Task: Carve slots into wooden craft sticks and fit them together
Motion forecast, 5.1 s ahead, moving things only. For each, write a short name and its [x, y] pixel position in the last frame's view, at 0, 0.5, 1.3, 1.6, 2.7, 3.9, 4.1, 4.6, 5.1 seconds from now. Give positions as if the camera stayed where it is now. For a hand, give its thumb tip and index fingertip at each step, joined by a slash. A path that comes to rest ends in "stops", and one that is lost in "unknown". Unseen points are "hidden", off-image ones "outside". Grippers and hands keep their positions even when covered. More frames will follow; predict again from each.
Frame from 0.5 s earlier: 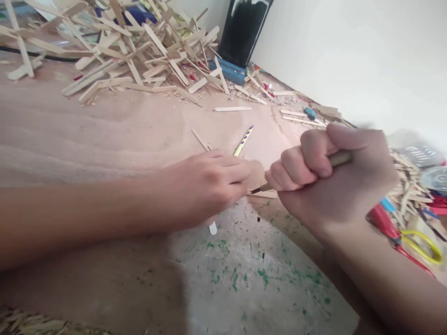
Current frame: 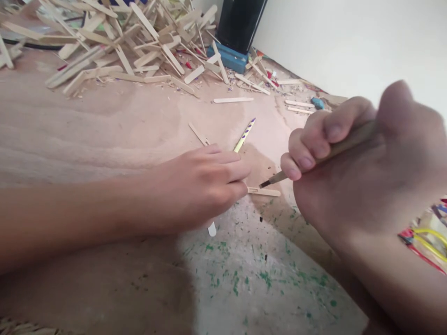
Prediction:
carving chisel with olive wooden handle: [339, 147] [332, 166] [327, 172] [319, 179] [332, 170] [311, 180] [309, 181] [310, 188] [311, 173]
left hand: [231, 182]/[227, 200] [233, 183]/[225, 201] [242, 185]/[227, 199] [245, 189]/[228, 198] [233, 181]/[230, 198] [231, 183]/[226, 202] [229, 181]/[227, 200] [235, 182]/[229, 201] [229, 190]/[236, 199]

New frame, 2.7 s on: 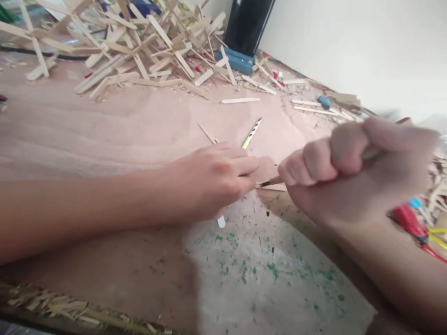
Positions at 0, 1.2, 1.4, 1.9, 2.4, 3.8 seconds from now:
carving chisel with olive wooden handle: [335, 164] [317, 177] [314, 178] [315, 184] [316, 170] [339, 148]
left hand: [240, 178]/[237, 195] [238, 180]/[234, 198] [237, 178]/[234, 196] [242, 179]/[236, 197] [236, 186]/[243, 195] [243, 174]/[242, 183]
right hand: [351, 133]/[361, 177] [293, 191]/[279, 180] [296, 192]/[275, 182] [295, 190]/[277, 183] [296, 178]/[281, 172] [302, 151]/[305, 161]

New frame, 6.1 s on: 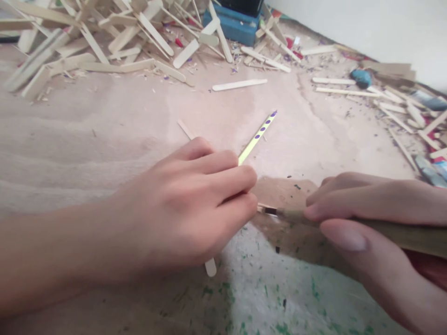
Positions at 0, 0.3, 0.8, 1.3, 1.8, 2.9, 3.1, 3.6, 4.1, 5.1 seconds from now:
carving chisel with olive wooden handle: [377, 230] [391, 232] hidden hidden outside hidden hidden hidden [250, 264] hidden
wooden craft stick with slot marks: [262, 208] [263, 210] [265, 218] [270, 208] [265, 215] [264, 220] [264, 221] [262, 223] [256, 221] [262, 220]
left hand: [245, 200]/[236, 212] [248, 203]/[234, 215] [240, 199]/[224, 216] [244, 206]/[237, 212] [251, 213]/[241, 215] [240, 204]/[239, 215] [236, 201]/[237, 215] [243, 201]/[238, 216] [242, 201]/[222, 219] [244, 202]/[228, 213]
right hand: [296, 226]/[311, 229] [295, 211]/[301, 239] [291, 229]/[300, 244] [353, 211]/[346, 230] [366, 207]/[355, 212] unknown

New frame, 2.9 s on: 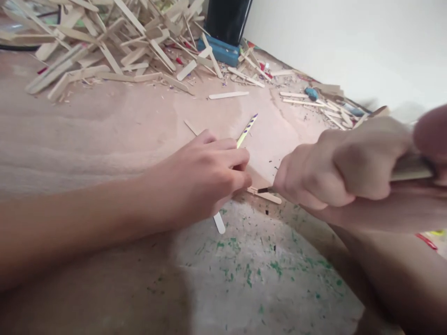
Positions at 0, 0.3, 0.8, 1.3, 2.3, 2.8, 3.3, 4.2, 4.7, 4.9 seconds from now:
carving chisel with olive wooden handle: [398, 168] [371, 169] [297, 188] [253, 199] [351, 197] [248, 208] [338, 192] [336, 190] [341, 190] [341, 187]
left hand: [237, 182]/[237, 192] [235, 179]/[236, 192] [241, 176]/[236, 193] [240, 178]/[225, 196] [240, 180]/[228, 192] [239, 176]/[223, 192] [241, 183]/[234, 191] [237, 181]/[230, 192] [238, 182]/[228, 194] [236, 181]/[227, 194]

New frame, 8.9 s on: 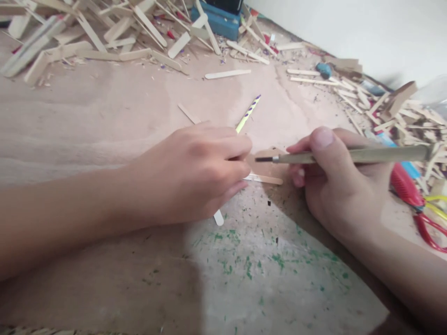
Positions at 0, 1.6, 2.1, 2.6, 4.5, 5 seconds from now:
carving chisel with olive wooden handle: [349, 155] hidden hidden [341, 180] hidden [345, 126]
left hand: [246, 175]/[229, 184] [235, 170]/[233, 183] [243, 173]/[232, 185] [240, 172]/[222, 189] [241, 170]/[230, 177] [246, 171]/[228, 179]

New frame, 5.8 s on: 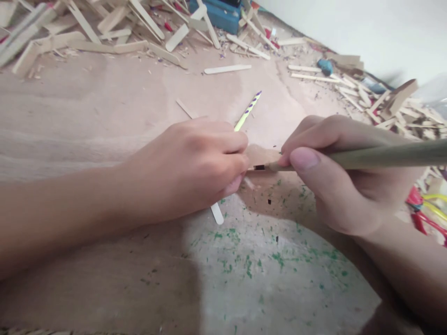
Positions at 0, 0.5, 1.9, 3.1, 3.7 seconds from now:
carving chisel with olive wooden handle: [356, 158] [354, 141] [337, 160] [350, 148] [371, 141]
wooden craft stick with slot marks: [251, 169] [252, 171] [252, 173] [253, 175] [254, 182]
left hand: [247, 166]/[226, 177] [246, 170]/[228, 178] [233, 170]/[220, 188] [244, 172]/[231, 182] [244, 175]/[232, 184]
right hand: [285, 154]/[294, 174] [268, 144]/[275, 168] [269, 175]/[267, 179] [278, 152]/[280, 164] [288, 152]/[306, 146]

